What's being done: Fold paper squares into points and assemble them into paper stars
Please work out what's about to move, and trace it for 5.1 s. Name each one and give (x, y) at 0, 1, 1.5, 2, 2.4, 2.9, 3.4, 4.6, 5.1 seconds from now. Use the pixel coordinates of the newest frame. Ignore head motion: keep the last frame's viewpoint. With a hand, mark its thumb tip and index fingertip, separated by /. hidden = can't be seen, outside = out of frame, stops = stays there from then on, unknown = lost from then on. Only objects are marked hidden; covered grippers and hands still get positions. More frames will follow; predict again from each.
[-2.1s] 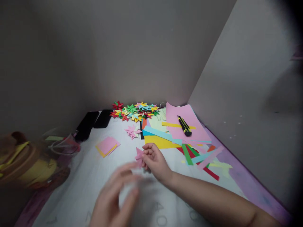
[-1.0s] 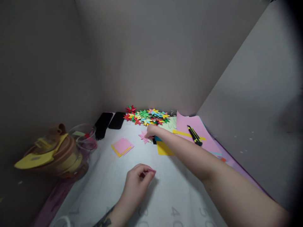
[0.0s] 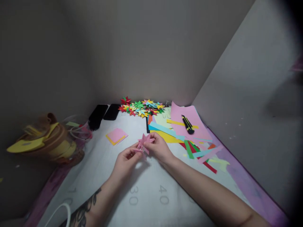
pink and pale green paper star: (145, 143) (144, 146) (144, 147) (142, 149) (141, 149) (138, 151) (141, 154) stops
folded pink paper star piece: (139, 150) (136, 149) (136, 150) (135, 149) (134, 150) (132, 150) hidden hidden hidden
left hand: (142, 152)/(142, 153) (138, 150)/(137, 151) (138, 151)/(137, 153) (136, 150)/(136, 154) (136, 150)/(133, 148) (136, 149)/(132, 149) (134, 152)/(136, 149) (134, 151)/(136, 151) (133, 151)/(135, 153)
right hand: (144, 142)/(148, 139) (146, 147)/(145, 144) (146, 145)/(145, 143) (142, 149)/(141, 148) (140, 150)/(140, 147) (138, 152)/(139, 151) (141, 153)/(143, 155) (143, 150)/(146, 154) (143, 151)/(145, 155)

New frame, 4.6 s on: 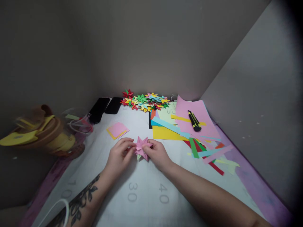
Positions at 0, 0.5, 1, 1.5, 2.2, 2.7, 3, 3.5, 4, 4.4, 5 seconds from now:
left hand: (134, 148)/(136, 147) (132, 147)/(135, 150) (132, 146)/(133, 147) (134, 147)/(136, 146) (133, 145)/(133, 151) (133, 146)/(131, 153) (132, 145)/(130, 155) (134, 146)/(132, 155) (139, 149)/(133, 144) (137, 147)/(132, 141) (131, 145)/(129, 140)
right hand: (144, 146)/(146, 150) (143, 147)/(146, 152) (142, 148)/(145, 153) (141, 148)/(144, 153) (142, 149)/(145, 155) (141, 147)/(145, 152) (142, 146)/(146, 152) (142, 148)/(146, 153) (141, 150)/(145, 155) (138, 149)/(139, 151) (140, 153)/(139, 153)

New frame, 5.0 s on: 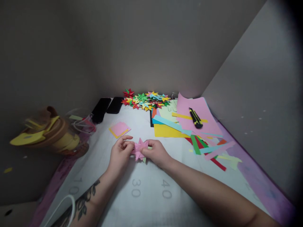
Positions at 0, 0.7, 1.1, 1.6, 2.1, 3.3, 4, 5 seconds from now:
left hand: (133, 143)/(131, 138) (138, 144)/(135, 136) (140, 145)/(136, 138) (139, 144)/(136, 140) (139, 144)/(134, 140) (141, 148)/(136, 140) (144, 155)/(141, 144) (142, 149)/(137, 138)
right hand: (143, 150)/(141, 151) (142, 152)/(141, 153) (142, 147)/(142, 149) (141, 145)/(145, 149) (142, 147)/(143, 142) (142, 146)/(143, 139) (142, 156)/(138, 144) (143, 145)/(145, 135)

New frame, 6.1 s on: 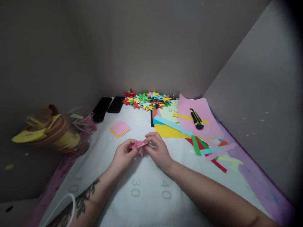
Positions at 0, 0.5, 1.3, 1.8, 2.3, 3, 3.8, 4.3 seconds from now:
left hand: (141, 148)/(140, 146) (140, 148)/(141, 147) (137, 145)/(133, 135) (137, 144)/(126, 128) (139, 145)/(135, 140) (142, 145)/(136, 137) (138, 141)/(140, 140) (140, 143)/(136, 136)
right hand: (147, 146)/(144, 144) (144, 142)/(146, 141) (145, 143)/(140, 142) (143, 146)/(137, 141) (144, 143)/(142, 137) (142, 145)/(144, 137) (146, 148)/(140, 151) (143, 142)/(145, 135)

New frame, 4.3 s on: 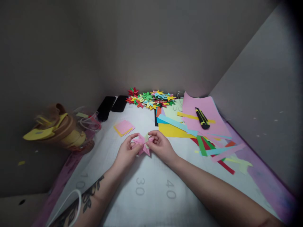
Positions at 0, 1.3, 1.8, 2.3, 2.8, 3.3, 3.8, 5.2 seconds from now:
left hand: (144, 142)/(140, 135) (144, 144)/(140, 139) (144, 147)/(142, 141) (145, 144)/(137, 134) (144, 148)/(137, 132) (145, 146)/(138, 135) (145, 144)/(137, 134) (144, 148)/(138, 137)
right hand: (148, 141)/(150, 134) (148, 144)/(151, 138) (145, 147)/(146, 143) (145, 143)/(151, 145) (147, 141)/(152, 145) (146, 144)/(148, 141) (145, 147)/(147, 136) (146, 147)/(149, 136)

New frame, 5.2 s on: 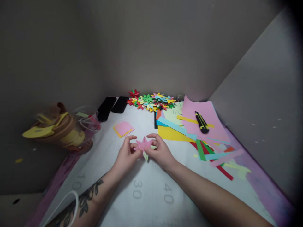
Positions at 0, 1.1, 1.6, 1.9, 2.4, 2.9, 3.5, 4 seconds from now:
left hand: (142, 150)/(137, 139) (143, 145)/(137, 134) (146, 149)/(142, 144) (146, 150)/(144, 150) (142, 152)/(144, 149) (141, 151)/(144, 149) (142, 151)/(144, 148) (144, 152)/(145, 154)
right hand: (145, 149)/(148, 138) (148, 145)/(149, 137) (146, 149)/(149, 141) (148, 148)/(150, 141) (148, 151)/(143, 151) (148, 150)/(145, 151) (147, 149)/(144, 149) (146, 147)/(147, 148)

